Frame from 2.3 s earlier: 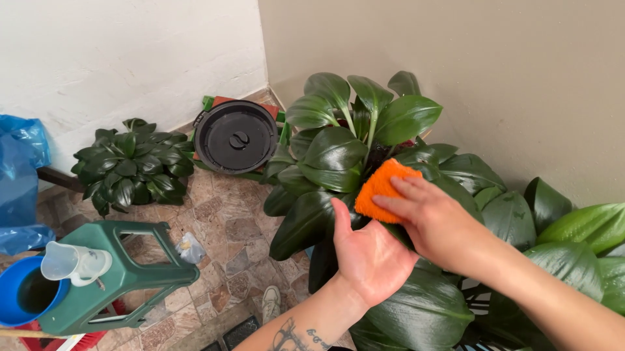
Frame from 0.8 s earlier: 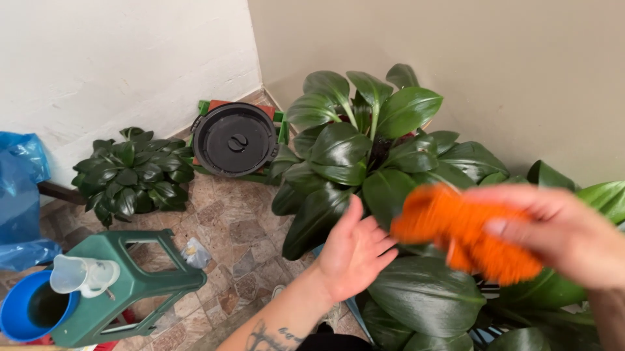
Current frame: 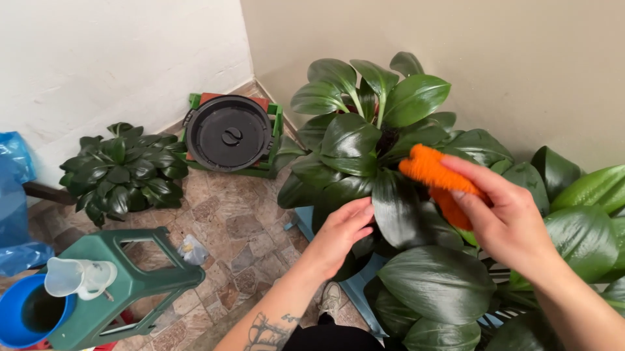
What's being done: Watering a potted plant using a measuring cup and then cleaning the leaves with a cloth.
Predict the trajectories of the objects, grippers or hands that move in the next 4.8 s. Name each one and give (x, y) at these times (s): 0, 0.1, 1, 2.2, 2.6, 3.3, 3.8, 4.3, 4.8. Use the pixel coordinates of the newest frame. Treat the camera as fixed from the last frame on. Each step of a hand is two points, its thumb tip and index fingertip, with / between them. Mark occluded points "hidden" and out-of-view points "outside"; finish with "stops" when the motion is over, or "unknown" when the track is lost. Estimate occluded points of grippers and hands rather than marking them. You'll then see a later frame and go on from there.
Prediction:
orange cloth: (439, 180) (434, 172) (378, 248) (361, 117) (367, 238) (358, 207) (330, 253) (392, 243) (342, 231)
left hand: (369, 208)/(371, 198) (364, 199)/(375, 196) (309, 197)/(384, 192) (351, 231)/(350, 211) (345, 233)/(349, 215) (340, 217)/(348, 212) (322, 207)/(349, 209) (338, 262)/(337, 238) (312, 224)/(335, 225)
right hand: (457, 194)/(441, 164) (451, 186)/(438, 157) (403, 284)/(377, 260) (395, 127)/(384, 95) (384, 239)/(387, 219) (353, 228)/(351, 207) (337, 285)/(329, 264) (413, 258)/(419, 229) (347, 260)/(343, 239)

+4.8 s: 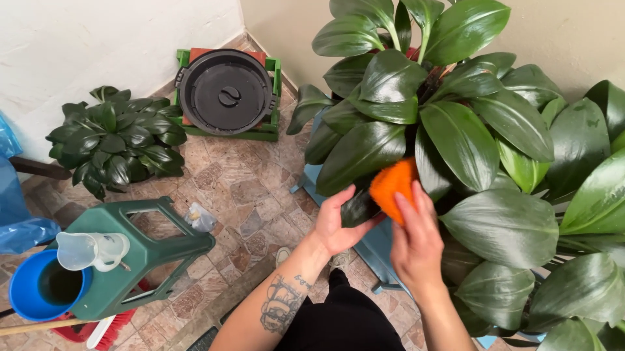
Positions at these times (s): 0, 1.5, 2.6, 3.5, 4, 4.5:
orange cloth: (394, 189) (332, 142) (307, 35) (209, 95) (348, 49) (418, 31)
left hand: (355, 183)/(378, 183) (239, 120)/(274, 123) (266, 42)/(301, 47) (246, 13)/(296, 31) (295, 39)/(315, 57) (333, 28)/(351, 32)
right hand: (401, 219)/(398, 197) (360, 143)/(361, 119) (303, 60)/(311, 17) (237, 94)/(239, 89) (377, 35)/(380, 26) (444, 32)/(461, 21)

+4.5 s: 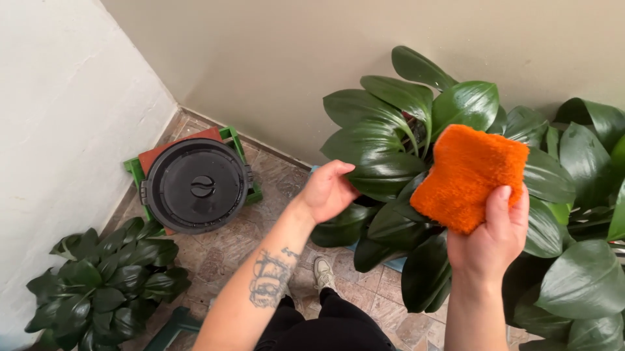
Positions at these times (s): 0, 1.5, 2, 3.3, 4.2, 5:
orange cloth: (469, 177) (370, 174) (432, 150) (411, 132) (326, 174) (392, 89)
left hand: (353, 166)/(373, 165) (322, 155)/(390, 162) (319, 149)/(398, 153) (291, 127)/(355, 131) (277, 124)/(332, 139) (299, 90)/(372, 91)
right hand: (509, 187)/(511, 163) (366, 206)/(357, 193) (454, 172)/(453, 152) (416, 143)/(426, 142) (371, 176)/(361, 165) (390, 110)/(405, 76)

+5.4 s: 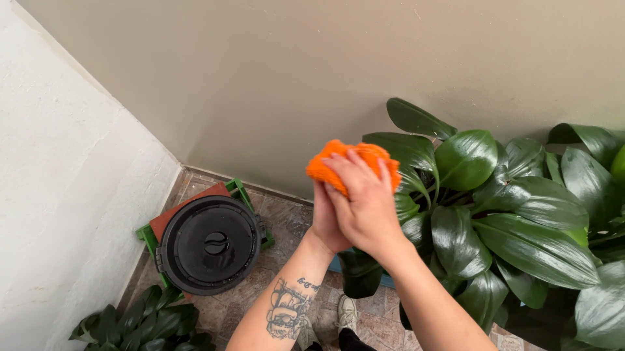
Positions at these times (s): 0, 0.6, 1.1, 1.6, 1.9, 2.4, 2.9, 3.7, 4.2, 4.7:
orange cloth: (352, 165) (472, 80) (491, 103) (529, 122) (533, 140) (477, 113) (446, 87) (459, 59) (492, 82) (565, 120)
left hand: (311, 161)/(364, 153) (309, 126)/(335, 137) (369, 96)/(388, 111) (400, 119)/(413, 126) (449, 105)/(457, 106) (393, 81)/(467, 96) (390, 77)/(461, 93) (379, 73)/(445, 79) (367, 60)/(435, 72) (435, 129)/(423, 133)
right hand: (334, 185)/(328, 158) (520, 45)/(489, 42) (528, 66)/(492, 71) (571, 96)/(536, 92) (571, 124)/(544, 112) (461, 139)/(480, 111) (416, 111)/(415, 89) (497, 59)/(454, 63) (556, 61)/(517, 47) outside/(592, 86)

